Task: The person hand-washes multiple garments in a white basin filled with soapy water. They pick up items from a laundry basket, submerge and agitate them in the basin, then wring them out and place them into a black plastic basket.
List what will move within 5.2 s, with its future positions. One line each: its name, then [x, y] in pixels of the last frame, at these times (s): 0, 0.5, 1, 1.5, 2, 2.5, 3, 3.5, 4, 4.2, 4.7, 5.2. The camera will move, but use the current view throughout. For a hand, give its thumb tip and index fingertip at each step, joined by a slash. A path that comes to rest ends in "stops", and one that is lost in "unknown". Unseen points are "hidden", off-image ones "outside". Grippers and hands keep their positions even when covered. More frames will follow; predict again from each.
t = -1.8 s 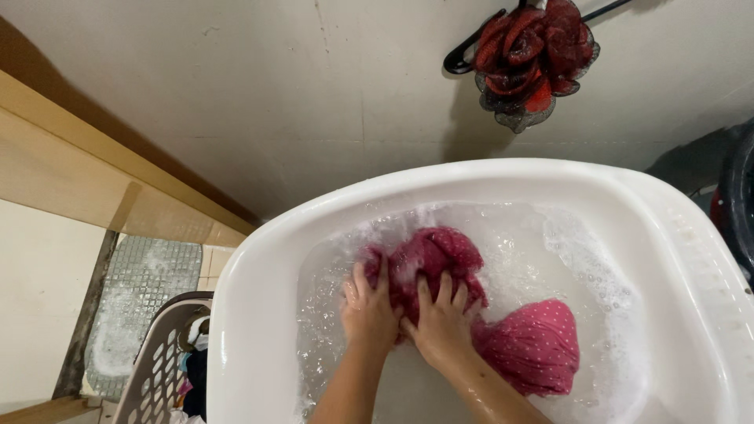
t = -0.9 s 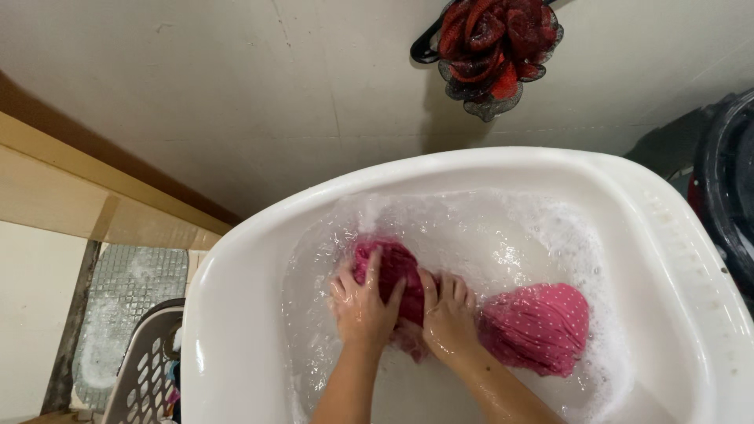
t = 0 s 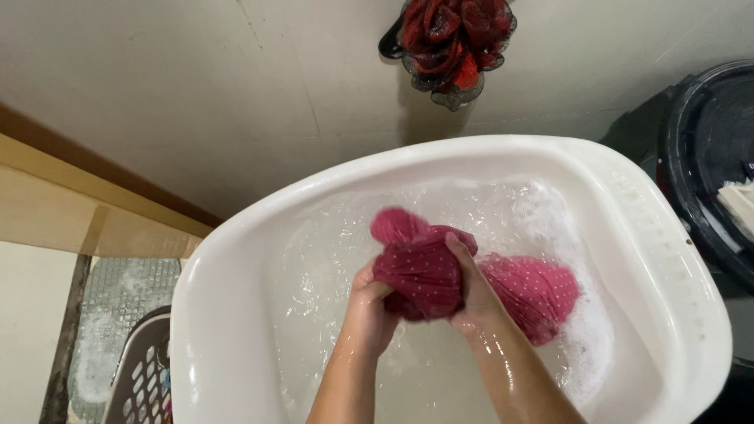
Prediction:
pink polka-dot garment: [422, 269] [395, 308] [395, 311] [396, 400] outside hidden hidden hidden hidden hidden hidden hidden
pink polka-dot garment: [533, 294] [533, 294] [533, 294] [533, 294] [533, 294] [517, 294] [458, 329] [417, 305] [414, 292] [432, 278] [393, 292] [455, 274]
left hand: [398, 282]/[405, 255] [359, 272]/[372, 260] [371, 273]/[390, 272] [415, 349]/[431, 356] [475, 418]/[478, 416] [389, 373]/[395, 380] [426, 283]/[444, 294] [398, 307]/[339, 262] [362, 315]/[355, 293] [351, 306]/[334, 265] [405, 340]/[385, 291] [406, 251]/[393, 244]
right hand: [453, 237]/[424, 246] [408, 279]/[404, 268] [395, 285]/[396, 280] [377, 389]/[393, 379] outside [469, 327]/[490, 307] [494, 345]/[505, 338] [445, 322]/[472, 276] [468, 290]/[473, 276] [514, 278]/[519, 267] [435, 311]/[438, 309] [560, 269]/[560, 269]

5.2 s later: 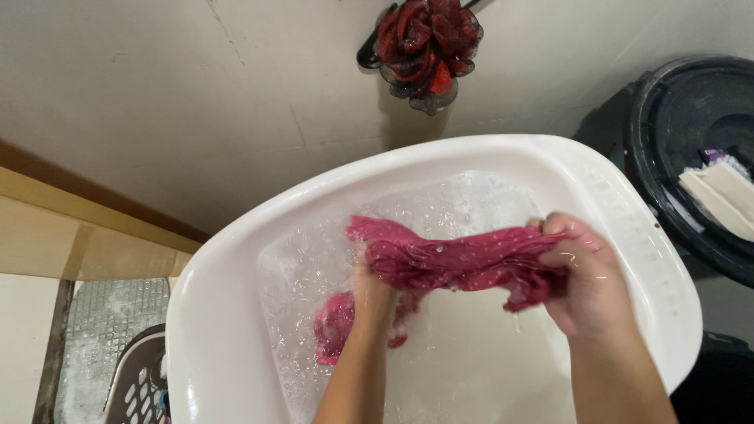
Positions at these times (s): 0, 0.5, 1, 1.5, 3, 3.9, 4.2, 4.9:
pink polka-dot garment: [448, 265] [421, 277] [424, 281] [439, 279] outside hidden hidden hidden
left hand: [399, 245]/[387, 240] [379, 269]/[356, 269] [400, 247]/[399, 245] [423, 256]/[406, 242] [359, 386]/[373, 374] outside outside outside
right hand: [547, 251]/[547, 250] [483, 252]/[463, 253] [489, 255]/[473, 267] [466, 251]/[464, 248] outside outside outside outside

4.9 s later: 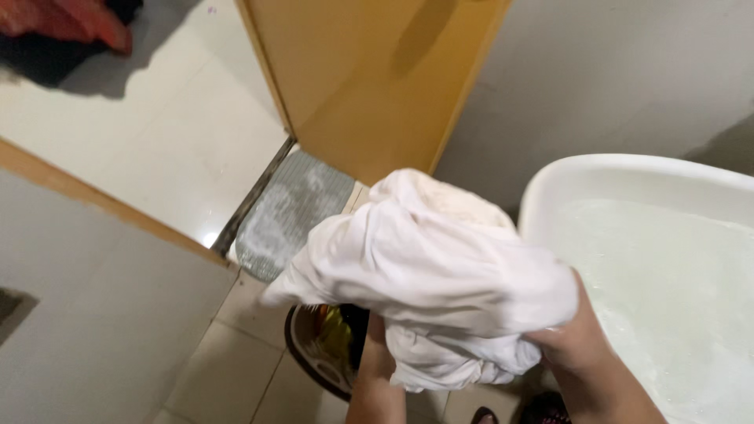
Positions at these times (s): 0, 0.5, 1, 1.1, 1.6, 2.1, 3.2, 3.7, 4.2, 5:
white garment: [430, 283] outside [722, 294] [717, 286] [683, 279] [730, 271] outside stops
left hand: [381, 263]/[403, 270] [575, 213]/[549, 220] [683, 300]/[630, 263] [675, 303]/[628, 264] [642, 286]/[601, 253] [665, 316]/[629, 251] outside outside/[740, 268] [722, 339]/[674, 265] outside
right hand: [490, 309]/[485, 274] outside outside [718, 335]/[746, 283] [700, 312]/[715, 277] outside outside [733, 321]/[730, 315] outside outside

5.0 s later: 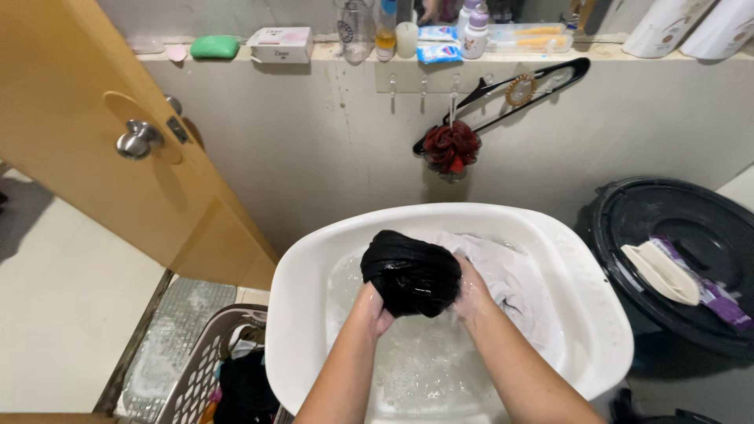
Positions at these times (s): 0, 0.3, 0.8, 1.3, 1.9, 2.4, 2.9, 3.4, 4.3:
white garment: [509, 289] [509, 289] [509, 289] [509, 289] [509, 289] [509, 289] [456, 282] [431, 281] [454, 271]
small black garment: [410, 273] [403, 282] [408, 270] [419, 280] [510, 372] outside hidden hidden hidden
left hand: [398, 268]/[408, 271] [362, 263]/[384, 274] [384, 237]/[387, 237] [402, 253]/[417, 256] [432, 298]/[443, 315] [418, 309]/[429, 330] [341, 303]/[355, 316] [374, 328]/[364, 330] [383, 271]/[381, 254]
right hand: [449, 251]/[433, 254] [432, 245]/[424, 247] [440, 235]/[457, 233] [436, 258]/[429, 252] [544, 356]/[554, 349] outside [444, 368]/[456, 319] [420, 285]/[416, 290] [514, 275]/[521, 292]

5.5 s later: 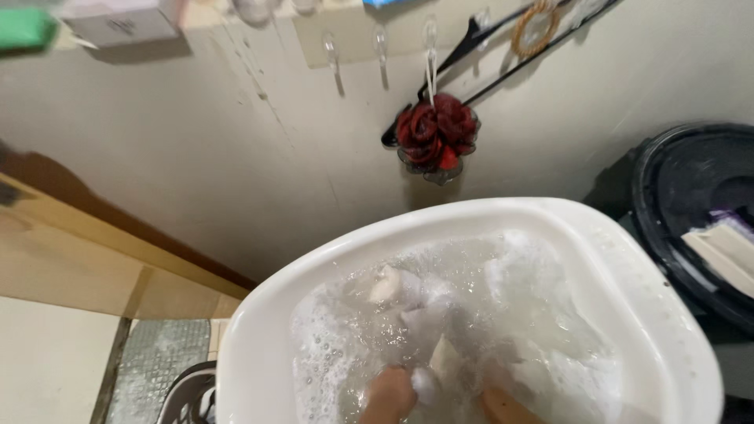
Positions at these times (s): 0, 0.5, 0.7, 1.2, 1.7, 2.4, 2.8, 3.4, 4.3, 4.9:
white garment: [430, 330] outside outside outside outside outside [411, 385] [457, 402] [456, 354] [442, 341]
left hand: [410, 393]/[402, 378] [375, 351]/[381, 319] [400, 356]/[366, 301] [367, 289]/[370, 263] [366, 292]/[403, 285] [311, 285]/[355, 257] [368, 285]/[368, 261] [351, 301]/[412, 292] [393, 266]/[425, 246] [395, 275]/[419, 266]
right hand: [474, 375]/[476, 380] [516, 317]/[504, 315] [529, 269]/[503, 264] [588, 264]/[574, 243] [462, 276]/[433, 276] [405, 278]/[379, 287] [511, 276]/[460, 303] [452, 302]/[446, 262] [460, 297]/[443, 277] [455, 294]/[458, 266]

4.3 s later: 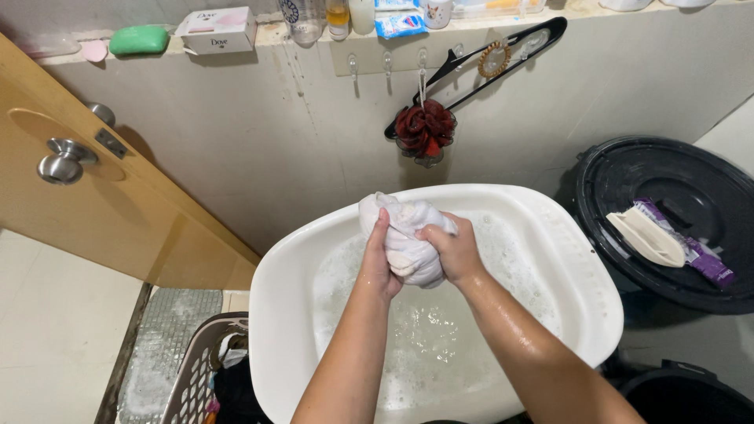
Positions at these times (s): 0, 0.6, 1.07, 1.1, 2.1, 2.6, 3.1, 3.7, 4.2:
white garment: [409, 239] [407, 249] [417, 246] [417, 247] outside outside hidden hidden hidden
large black garment: [238, 395] [238, 395] [238, 395] [238, 395] [238, 395] [238, 395] [234, 377] outside [203, 391]
left hand: [381, 210]/[405, 205] [384, 224]/[401, 222] [395, 222]/[416, 217] [395, 223]/[416, 217] [320, 333]/[328, 341] outside outside outside [120, 387]/[170, 360]
right hand: [422, 231]/[414, 221] [420, 231]/[426, 219] [428, 227]/[428, 218] [429, 228]/[427, 219] outside outside outside/[223, 382] outside/[231, 414] [237, 403]/[239, 390]

